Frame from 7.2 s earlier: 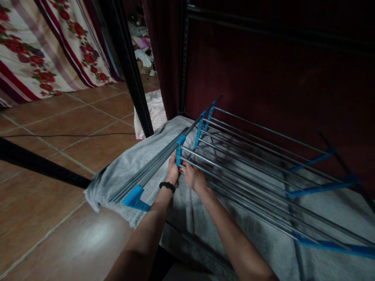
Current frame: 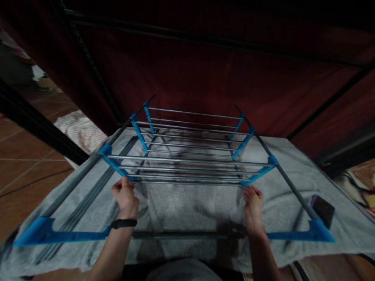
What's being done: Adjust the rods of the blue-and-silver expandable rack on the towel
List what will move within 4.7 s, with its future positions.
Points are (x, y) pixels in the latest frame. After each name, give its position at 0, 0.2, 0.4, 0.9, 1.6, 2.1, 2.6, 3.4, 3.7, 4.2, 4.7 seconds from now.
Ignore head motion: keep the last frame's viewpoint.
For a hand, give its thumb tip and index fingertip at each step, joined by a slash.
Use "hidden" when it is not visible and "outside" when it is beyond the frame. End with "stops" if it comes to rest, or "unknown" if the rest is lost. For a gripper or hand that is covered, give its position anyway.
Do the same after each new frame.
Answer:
right hand: (248, 187)/(252, 188) (248, 183)/(252, 180) (247, 183)/(248, 178) (246, 183)/(248, 179) (244, 187)/(248, 179) (228, 209)/(226, 201) (197, 236)/(199, 233) (197, 241)/(200, 241) (200, 241)/(199, 239) (198, 235)/(192, 231) (196, 230)/(192, 230)

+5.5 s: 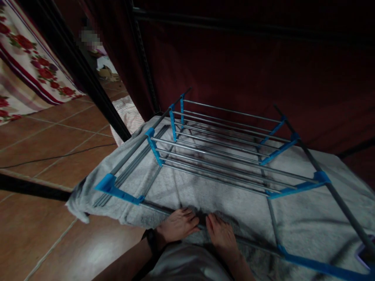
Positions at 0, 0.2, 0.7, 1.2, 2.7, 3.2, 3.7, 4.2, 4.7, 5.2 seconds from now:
left hand: (198, 232)/(195, 226) (202, 233)/(201, 223) (205, 235)/(201, 226) (205, 236)/(202, 230) (161, 159)/(163, 158) (161, 157)/(164, 156) unknown
right hand: (209, 222)/(205, 223) (210, 222)/(206, 223) (209, 225)/(207, 226) (218, 235)/(215, 234) (268, 191)/(268, 191) unknown

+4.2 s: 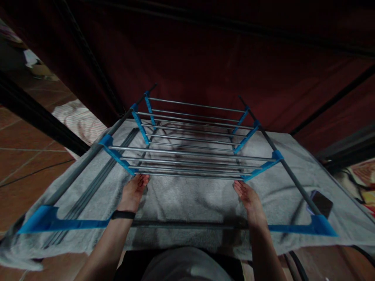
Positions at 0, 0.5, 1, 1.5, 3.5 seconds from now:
left hand: (140, 178)/(140, 175) (139, 175)/(141, 171) (139, 173)/(141, 172) (140, 175)/(140, 172) (134, 165)/(137, 163)
right hand: (240, 184)/(241, 183) (240, 179)/(240, 179) (240, 179)/(241, 179) (236, 181)/(238, 181) (243, 172)/(246, 170)

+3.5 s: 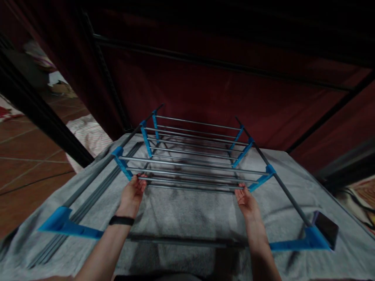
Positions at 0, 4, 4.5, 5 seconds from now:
silver metal rod: hidden (181, 228) (182, 217) (179, 213)
right hand: (243, 188)/(245, 186) (234, 198)/(236, 197) (248, 199)/(244, 196) (242, 200)/(244, 203)

